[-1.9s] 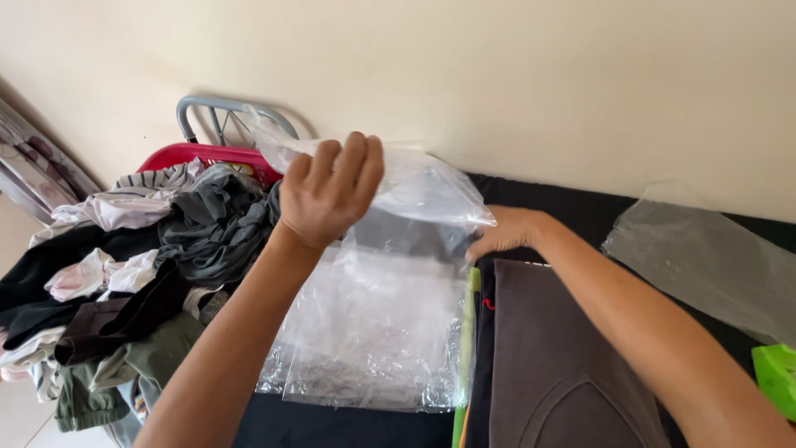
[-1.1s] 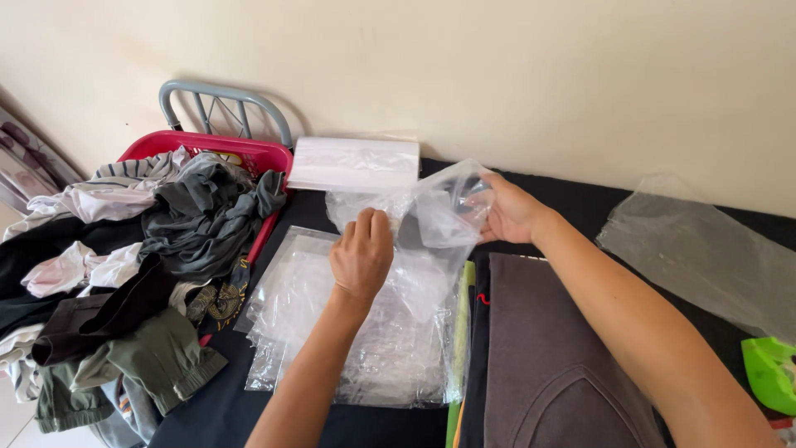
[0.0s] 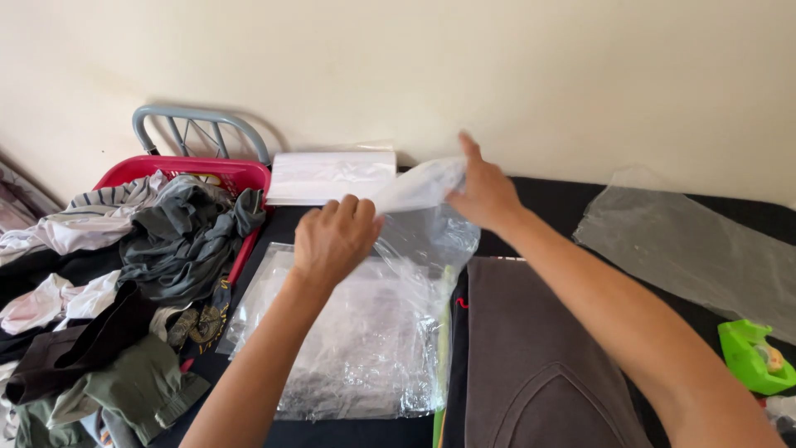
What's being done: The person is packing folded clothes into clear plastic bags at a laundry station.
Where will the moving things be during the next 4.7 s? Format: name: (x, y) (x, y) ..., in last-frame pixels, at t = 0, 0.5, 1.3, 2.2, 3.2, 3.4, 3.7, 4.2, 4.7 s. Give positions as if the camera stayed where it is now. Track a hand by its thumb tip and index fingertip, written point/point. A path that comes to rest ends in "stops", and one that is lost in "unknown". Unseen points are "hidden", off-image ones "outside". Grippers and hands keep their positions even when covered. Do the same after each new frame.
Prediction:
clear plastic bag: (423, 218) (419, 217) (368, 207) (340, 325) hidden hidden hidden hidden hidden
stack of clear plastic bags: (348, 339) (348, 339) (348, 339) (328, 333) (305, 182) (319, 177) (350, 189) stops
left hand: (379, 219)/(359, 225) (425, 265)/(425, 268) (309, 201)/(243, 161) (270, 421)/(216, 426) (302, 204)/(293, 212) (320, 200)/(280, 232) (331, 232)/(295, 233) (486, 237)/(460, 208) (518, 289)/(502, 255)
right hand: (448, 193)/(466, 146) (505, 173)/(494, 187) (431, 170)/(416, 143) (351, 266)/(368, 232) (376, 158)/(394, 121) (464, 204)/(476, 167) (599, 304)/(611, 276) (637, 327)/(660, 303) (749, 353)/(787, 352)

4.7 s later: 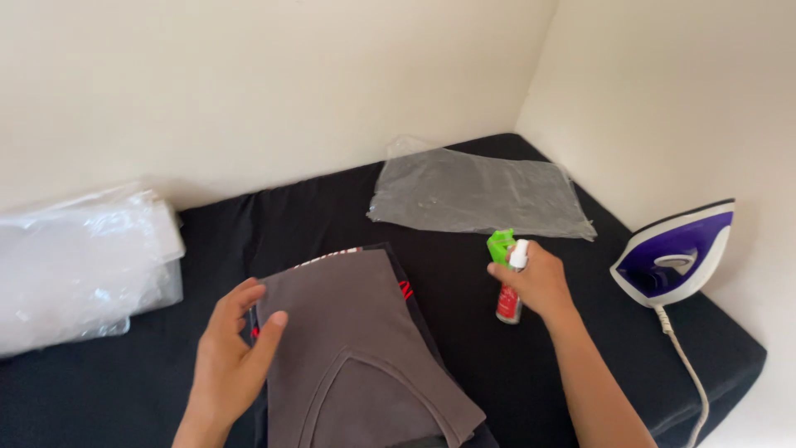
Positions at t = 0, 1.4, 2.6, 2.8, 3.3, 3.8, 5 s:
small spray bottle with red label: (511, 289) (471, 333) (427, 282) (463, 315) (474, 329) (475, 337) (525, 295)
stack of folded clothes with gray shirt on top: (351, 351) (351, 351) (351, 351) (352, 367) (356, 380) (367, 383) (350, 364)
left hand: (277, 316)/(256, 287) (283, 324)/(278, 308) outside/(412, 398) outside/(456, 416) (441, 365)/(429, 361) (376, 313)/(373, 315) (450, 262)/(452, 248)
right hand: (494, 268)/(515, 255) (469, 271)/(459, 316) (417, 260)/(427, 288) (437, 273)/(441, 302) (450, 290)/(453, 320) (452, 295)/(451, 325) (538, 262)/(509, 276)

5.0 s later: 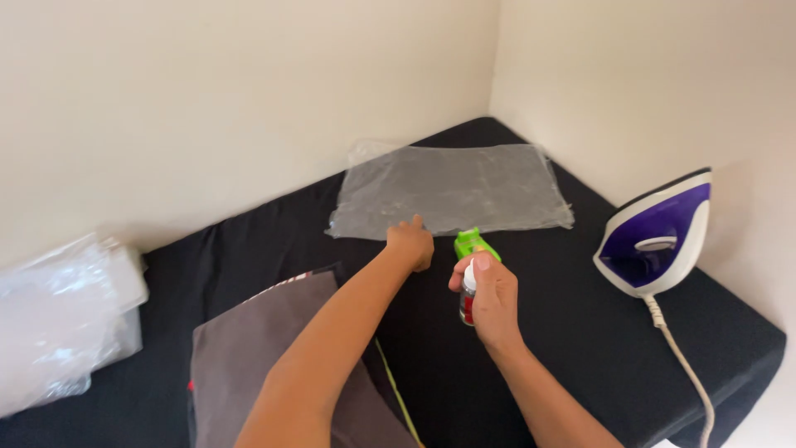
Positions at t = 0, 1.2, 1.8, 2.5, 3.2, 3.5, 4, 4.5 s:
long clear plastic bag: (445, 189) (378, 178) stops
small spray bottle with red label: (469, 294) (450, 297) (413, 319) (432, 334) (427, 333) (426, 336) (408, 338) (392, 390)
stack of folded clothes with gray shirt on top: (280, 373) (280, 373) (280, 373) (284, 401) (268, 440) (268, 443) (278, 435) (272, 437)
left hand: (418, 258)/(421, 243) (365, 217)/(342, 217) (320, 263)/(308, 231) outside/(410, 426) (328, 406)/(315, 382) (327, 406)/(318, 389) (309, 397)/(302, 382) (303, 386)/(291, 375)
right hand: (484, 256)/(458, 272) (450, 269)/(439, 287) (390, 312)/(401, 321) (408, 279)/(409, 312) (405, 279)/(404, 314) (407, 280)/(403, 315) (395, 308)/(400, 340) (368, 392)/(383, 389)

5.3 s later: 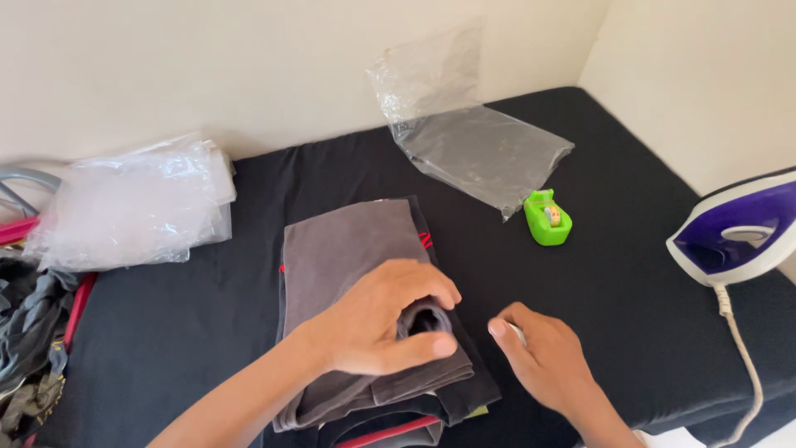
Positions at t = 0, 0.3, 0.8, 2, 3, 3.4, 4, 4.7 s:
small spray bottle with red label: (516, 333) (504, 310) (501, 332) (481, 313) (493, 325) (490, 291) (505, 330) (476, 299)
left hand: (446, 341)/(445, 314) (463, 311)/(460, 284) (467, 288)/(438, 284) (451, 307)/(419, 273) (472, 329)/(441, 300) (465, 318)/(428, 289) (473, 349)/(431, 311) (458, 326)/(413, 289)
right hand: (495, 321)/(500, 332) (497, 254)/(481, 290) (484, 270)/(480, 307) (456, 254)/(458, 290) (469, 266)/(467, 303) (475, 238)/(468, 273) (478, 270)/(479, 310) (458, 242)/(454, 277)

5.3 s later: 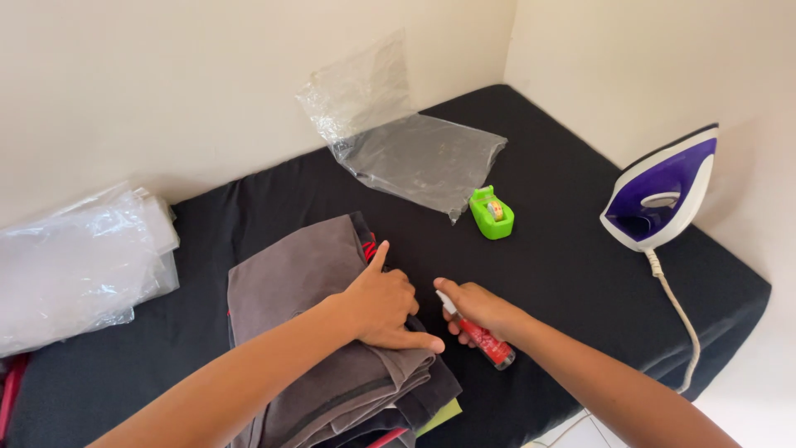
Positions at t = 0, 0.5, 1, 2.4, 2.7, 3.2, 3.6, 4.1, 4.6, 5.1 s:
small spray bottle with red label: (476, 332) (468, 325) outside outside outside outside outside outside (208, 402) (229, 356)
left hand: (436, 351)/(395, 320) (433, 341)/(415, 295) (337, 349)/(322, 287) outside (203, 438)/outside outside (185, 430)/outside (207, 391)/(241, 422) (185, 337)/(223, 365) (212, 293)/(238, 317)
right hand: (437, 279)/(447, 317) (449, 270)/(444, 306) outside outside/(384, 421) outside outside/(225, 410) (214, 446)/(239, 382) (215, 445)/(242, 379) (221, 442)/(248, 381) (226, 440)/(255, 382)

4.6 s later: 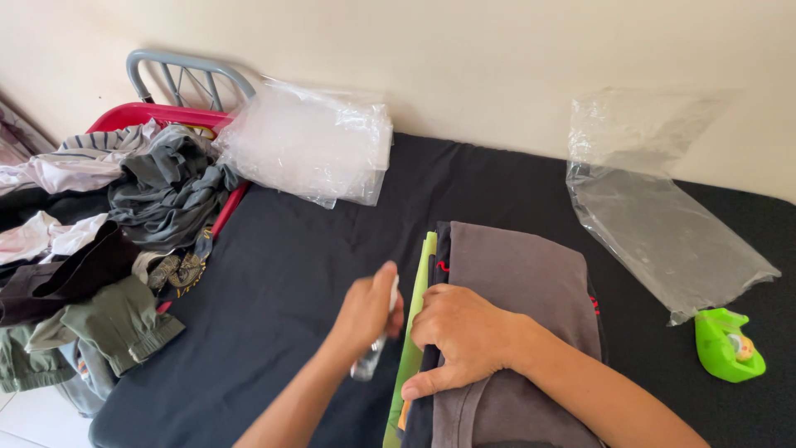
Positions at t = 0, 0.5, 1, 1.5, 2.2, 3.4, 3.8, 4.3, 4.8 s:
small spray bottle with red label: (376, 333) (392, 298) (425, 235) (655, 231) (546, 229) hidden (576, 234) (673, 376) (638, 302)
stack of folded clothes with gray shirt on top: (504, 342) (506, 340) (523, 340) (523, 340) (531, 283) (517, 290) (514, 310) (531, 367) (531, 367)
left hand: (390, 267)/(399, 310) (411, 237)/(416, 270) (416, 190)/(426, 210) (569, 232)/(538, 218) (579, 249)/(544, 226) (573, 257)/(552, 225) (569, 256)/(528, 229) (564, 348)/(546, 270) (446, 430)/(405, 330)
right hand: (411, 399)/(439, 353) (412, 400)/(440, 356) (441, 283)/(449, 219) (655, 219)/(628, 194) (536, 217)/(537, 237) (536, 226)/(538, 244) (555, 197)/(551, 222) (672, 318)/(652, 353) (613, 286)/(626, 310)

